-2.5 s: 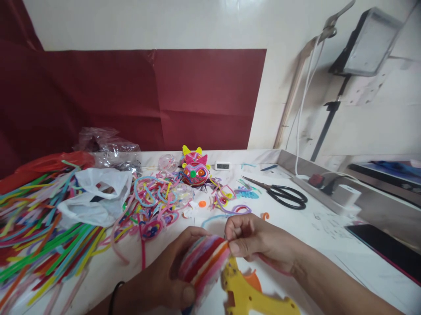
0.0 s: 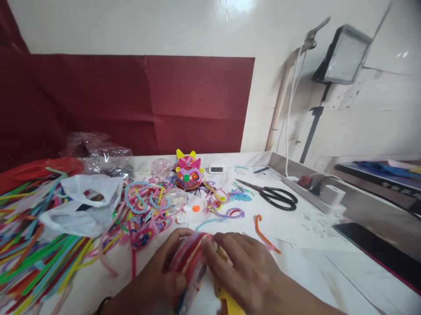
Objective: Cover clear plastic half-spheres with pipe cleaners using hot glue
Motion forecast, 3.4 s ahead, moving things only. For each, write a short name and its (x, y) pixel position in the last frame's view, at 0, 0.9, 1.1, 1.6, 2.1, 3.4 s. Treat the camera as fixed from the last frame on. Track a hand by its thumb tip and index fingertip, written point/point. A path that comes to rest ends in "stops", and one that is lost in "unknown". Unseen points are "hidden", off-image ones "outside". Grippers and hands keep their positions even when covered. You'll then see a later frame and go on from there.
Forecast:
plastic half-sphere striped with pipe cleaners: (190, 261) (190, 264) (190, 264) (190, 264) (190, 264) (186, 274)
left hand: (183, 286)/(200, 242) (193, 286)/(197, 245) (193, 286)/(197, 244) (193, 283)/(198, 245) (197, 288)/(199, 248) (194, 305)/(200, 248)
right hand: (214, 292)/(203, 248) (210, 261)/(198, 258) (207, 263)/(197, 260) (207, 264)/(196, 260) (206, 265)/(198, 262) (213, 290)/(200, 259)

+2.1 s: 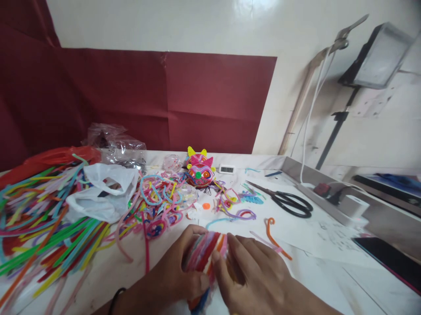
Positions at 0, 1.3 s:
plastic half-sphere striped with pipe cleaners: (206, 257) (204, 266)
left hand: (214, 280)/(213, 243) (211, 296)/(214, 243)
right hand: (223, 260)/(215, 256) (237, 284)/(218, 253)

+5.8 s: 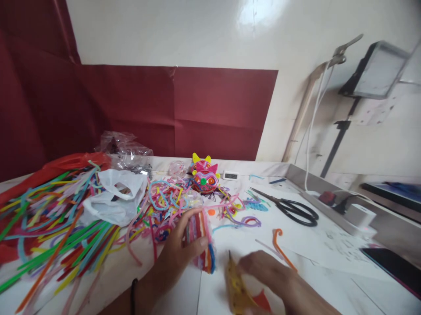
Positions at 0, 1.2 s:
long pink pipe cleaner: (205, 219) (223, 188)
right hand: (240, 287)/(233, 268) (197, 240)/(211, 255)

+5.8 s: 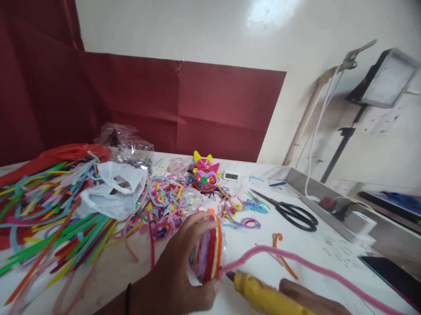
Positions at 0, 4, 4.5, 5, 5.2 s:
plastic half-sphere striped with pipe cleaners: (207, 250) (207, 251) (207, 250) (201, 242) (202, 243)
long pink pipe cleaner: (296, 257) (310, 262) (315, 254) (293, 229) (290, 226)
left hand: (205, 277)/(214, 225) (202, 278)/(214, 228) (201, 277)/(213, 227) (204, 264)/(208, 221) (202, 265)/(209, 221)

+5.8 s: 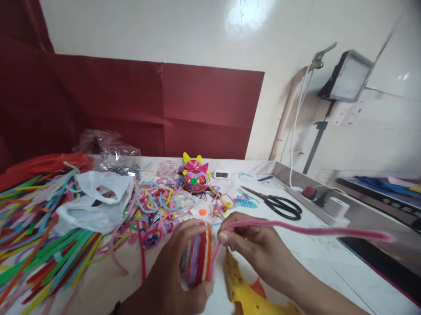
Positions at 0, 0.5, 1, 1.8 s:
plastic half-sphere striped with pipe cleaners: (197, 257) (200, 263) (202, 267) (202, 272)
long pink pipe cleaner: (289, 227) (265, 221) (242, 216) (232, 217)
left hand: (192, 280)/(203, 232) (190, 285)/(205, 234) (205, 289)/(208, 237) (207, 301)/(218, 249)

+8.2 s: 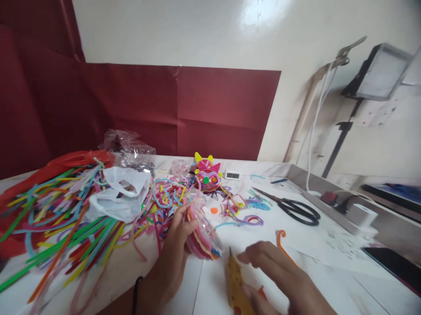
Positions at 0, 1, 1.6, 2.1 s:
left hand: (196, 218)/(192, 204) (199, 223)/(194, 206) (201, 226)/(197, 208) (203, 228)/(198, 209)

